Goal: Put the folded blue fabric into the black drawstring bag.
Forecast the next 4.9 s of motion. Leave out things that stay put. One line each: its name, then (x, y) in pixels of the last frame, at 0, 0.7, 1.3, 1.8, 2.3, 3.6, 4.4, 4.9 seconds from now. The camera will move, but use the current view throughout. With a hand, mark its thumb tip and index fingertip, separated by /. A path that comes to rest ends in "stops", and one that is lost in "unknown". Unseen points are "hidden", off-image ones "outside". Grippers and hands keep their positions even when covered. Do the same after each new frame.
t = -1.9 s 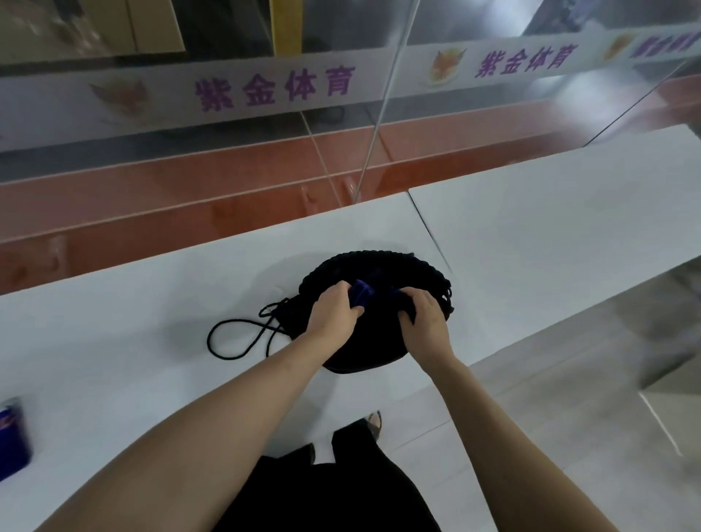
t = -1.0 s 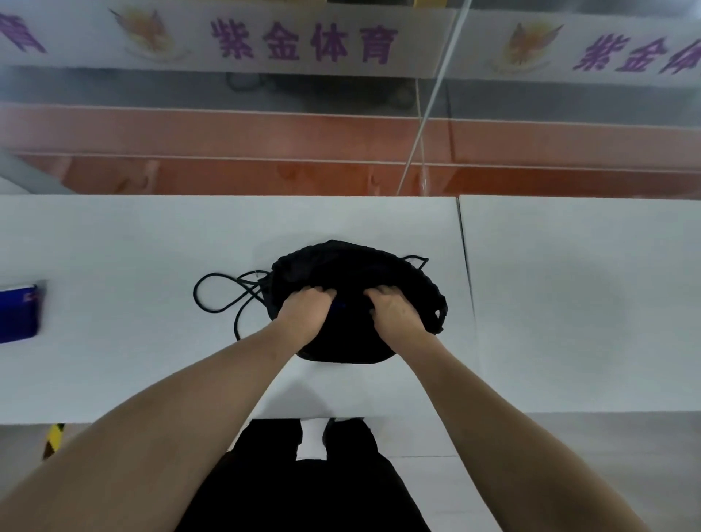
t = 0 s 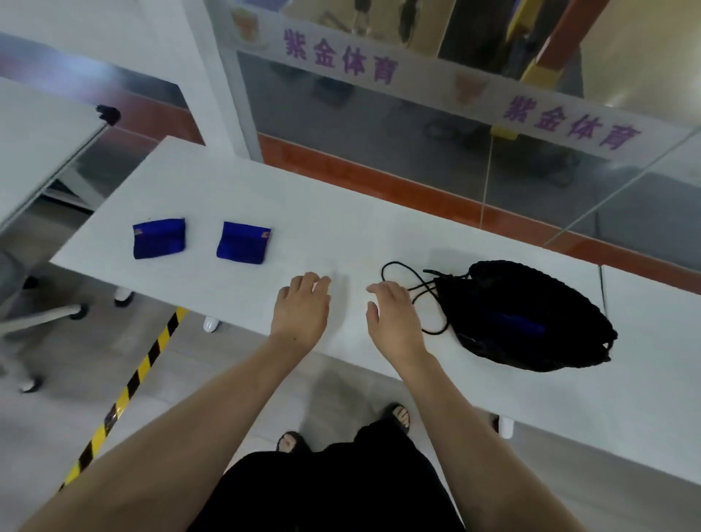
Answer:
folded blue fabric with white edges: (159, 238) (159, 238) (159, 238) (172, 242) (202, 235) (536, 270) (550, 278) (569, 281)
folded blue fabric with white edges: (243, 242) (243, 242) (243, 242) (236, 254) (245, 258) (544, 332) (533, 318) (541, 309)
left hand: (321, 297)/(322, 282) (193, 254)/(193, 243) (155, 234)/(158, 213) (168, 241)/(157, 228) (198, 227)/(196, 220) (509, 279)/(510, 267) (508, 285)/(510, 278) (519, 284)/(522, 272)
right hand: (375, 307)/(372, 292) (253, 242)/(251, 235) (244, 241)/(253, 219) (235, 251)/(251, 237) (247, 255)/(266, 245) (560, 346)/(568, 334) (558, 315)/(546, 310) (550, 296)/(549, 271)

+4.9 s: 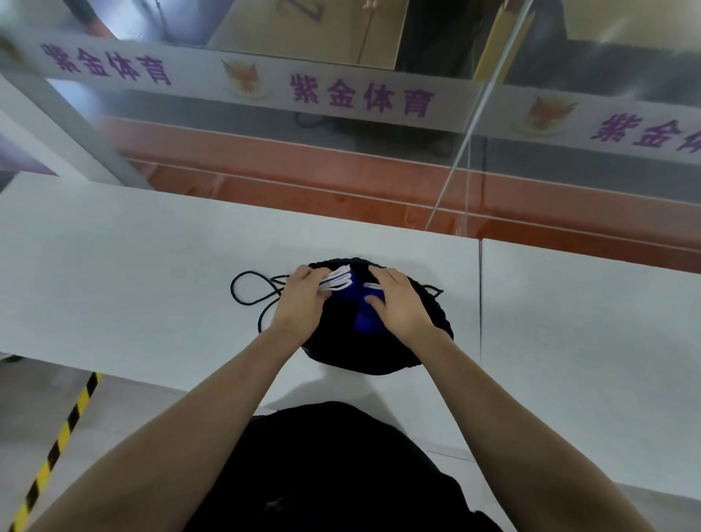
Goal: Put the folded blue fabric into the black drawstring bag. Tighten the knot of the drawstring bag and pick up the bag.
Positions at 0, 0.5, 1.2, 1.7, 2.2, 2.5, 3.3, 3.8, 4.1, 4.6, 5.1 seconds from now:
black drawstring bag: (367, 320) (370, 320) (369, 315) (365, 313) (356, 311) (349, 284) (329, 282) (326, 285) stops
folded blue fabric with white edges: (342, 285) (336, 293) (318, 288) (315, 286) (315, 286) (315, 286) hidden hidden hidden hidden hidden
folded blue fabric with white edges: (371, 308) (360, 280) (389, 300) (365, 293) (355, 277) (355, 277) hidden hidden hidden hidden hidden
left hand: (323, 289)/(332, 273) (317, 292)/(294, 276) (296, 279)/(298, 272) (300, 277)/(307, 263) (297, 264)/(286, 264) (289, 233)/(278, 244) (253, 260)/(259, 240) (236, 264)/(240, 260) (250, 256)/(246, 271) (220, 221)/(220, 244) (190, 231)/(202, 247)
right hand: (369, 295)/(373, 266) (368, 294)/(366, 283) (351, 298)/(353, 285) (381, 290)/(383, 277) (424, 304)/(422, 308) (411, 259)/(412, 268) (412, 264)/(413, 267) (431, 290)/(423, 294) (391, 287)/(390, 293) (421, 258)/(416, 277) (455, 275)/(441, 288)

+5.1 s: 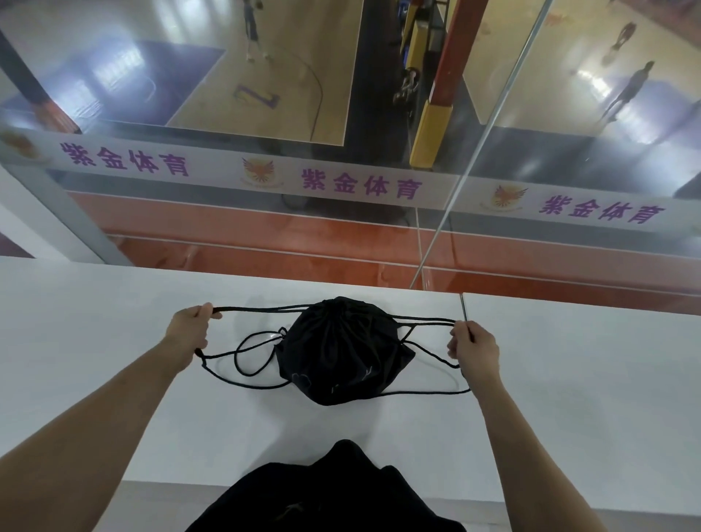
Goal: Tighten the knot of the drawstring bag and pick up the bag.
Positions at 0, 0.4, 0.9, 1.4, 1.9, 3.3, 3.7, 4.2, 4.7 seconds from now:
black drawstring bag: (343, 351) (341, 350) (333, 353) (308, 361) outside hidden hidden hidden hidden
left hand: (206, 307)/(217, 321) (243, 328)/(243, 329) (269, 322)/(268, 316) (203, 384)/(197, 372) outside unknown
right hand: (460, 328)/(451, 341) (418, 327)/(424, 325) (317, 319)/(330, 289) (271, 348)/(266, 325) outside unknown

